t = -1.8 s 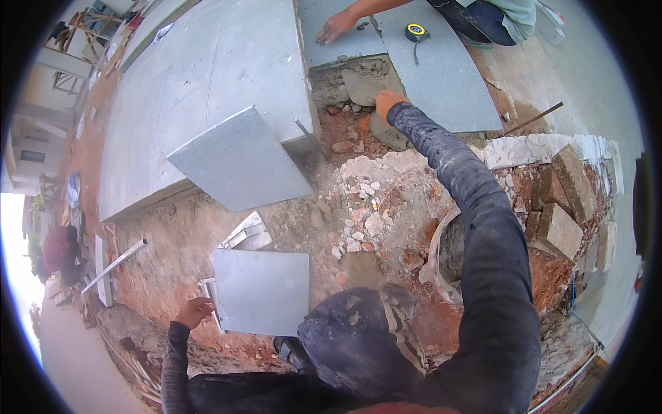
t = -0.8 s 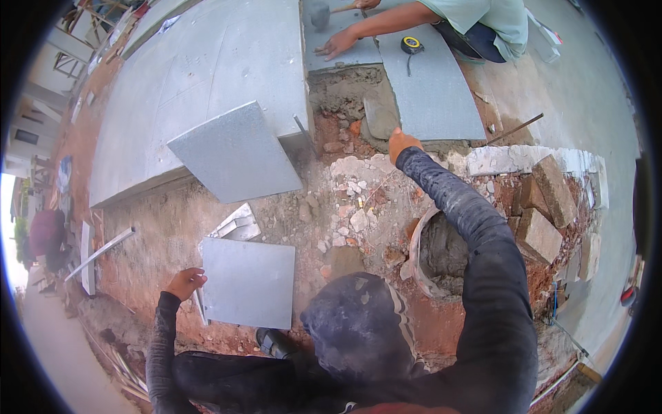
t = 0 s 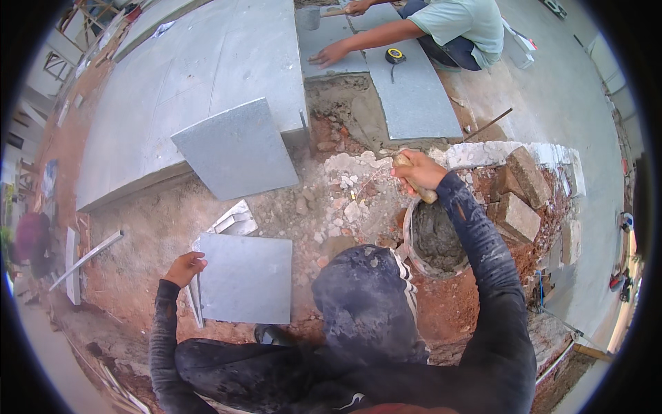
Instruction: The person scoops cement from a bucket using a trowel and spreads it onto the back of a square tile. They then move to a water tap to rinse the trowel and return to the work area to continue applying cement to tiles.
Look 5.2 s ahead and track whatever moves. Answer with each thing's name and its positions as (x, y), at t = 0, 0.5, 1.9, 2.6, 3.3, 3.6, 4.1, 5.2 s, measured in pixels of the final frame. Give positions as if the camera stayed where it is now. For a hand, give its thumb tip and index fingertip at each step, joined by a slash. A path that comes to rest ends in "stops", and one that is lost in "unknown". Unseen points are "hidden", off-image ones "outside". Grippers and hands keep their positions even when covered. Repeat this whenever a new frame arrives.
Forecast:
steel trowel with wooden handle: (408, 174) (466, 254) (454, 247) (425, 217) (261, 261) (285, 288) (256, 251) (260, 295)
left hand: (203, 264)/(202, 257) (270, 242)/(269, 234) (310, 190)/(306, 193) (196, 276)/(195, 277) (210, 314)/(215, 312) stops
right hand: (395, 171)/(392, 168) (482, 272)/(489, 257) (443, 292)/(445, 284) (424, 269)/(428, 259) (297, 274)/(290, 266) (316, 292)/(304, 282) (284, 264)/(278, 256) (290, 280)/(279, 279)

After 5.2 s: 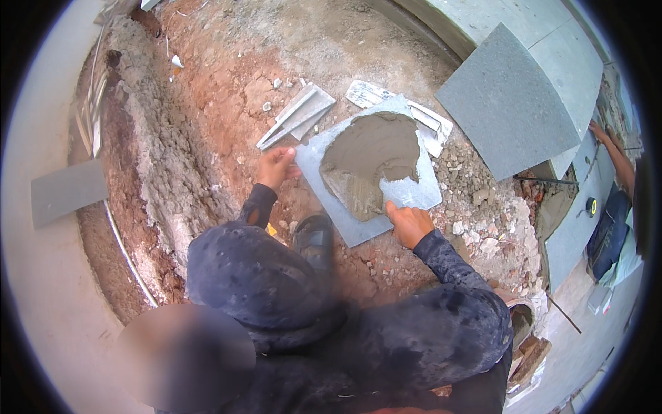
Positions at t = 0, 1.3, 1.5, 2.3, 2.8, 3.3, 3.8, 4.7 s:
steel trowel with wooden handle: (362, 197) (406, 197) (389, 193) (518, 304) (490, 346) (456, 235) (399, 154) (328, 177)
left hand: (292, 149)/(295, 152) (285, 150)/(288, 152) (286, 150)/(289, 153) (464, 73)/(453, 69) (513, 163)/(502, 159) (372, 62)/(369, 67) (288, 165)/(295, 169) (269, 161)/(296, 169)
right hand: (402, 222)/(397, 210) (403, 241)/(409, 224) (397, 239)/(400, 222) (486, 346)/(495, 343) (463, 363)/(468, 361) (459, 270)/(468, 267) (402, 179)/(410, 187) (341, 209)/(357, 204)

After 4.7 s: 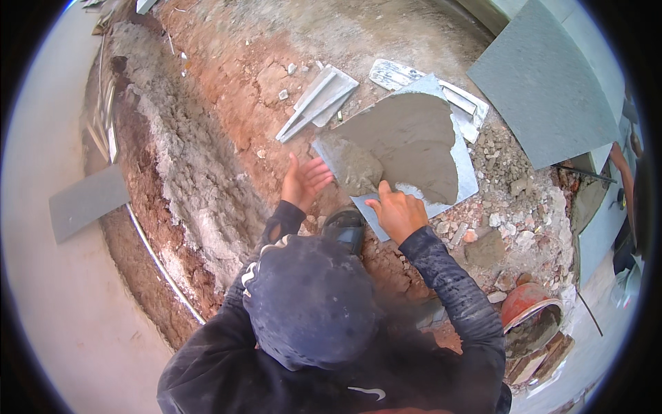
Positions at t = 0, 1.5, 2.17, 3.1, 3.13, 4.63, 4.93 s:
steel trowel with wooden handle: (356, 169) (380, 163) (377, 171) (379, 188) (380, 192) (396, 208) (399, 231)
left hand: (290, 154)/(321, 160) (354, 203)/(334, 168) (297, 141)/(311, 140) (288, 143)/(307, 143) (287, 143)/(307, 143) (283, 144)/(303, 145) (282, 145)/(304, 146)
right hand: (371, 203)/(389, 198) (412, 190)/(430, 174) (410, 188)/(422, 179) (415, 203)/(424, 189) (416, 205)/(425, 193) (424, 233)/(434, 218) (433, 244)/(437, 238)

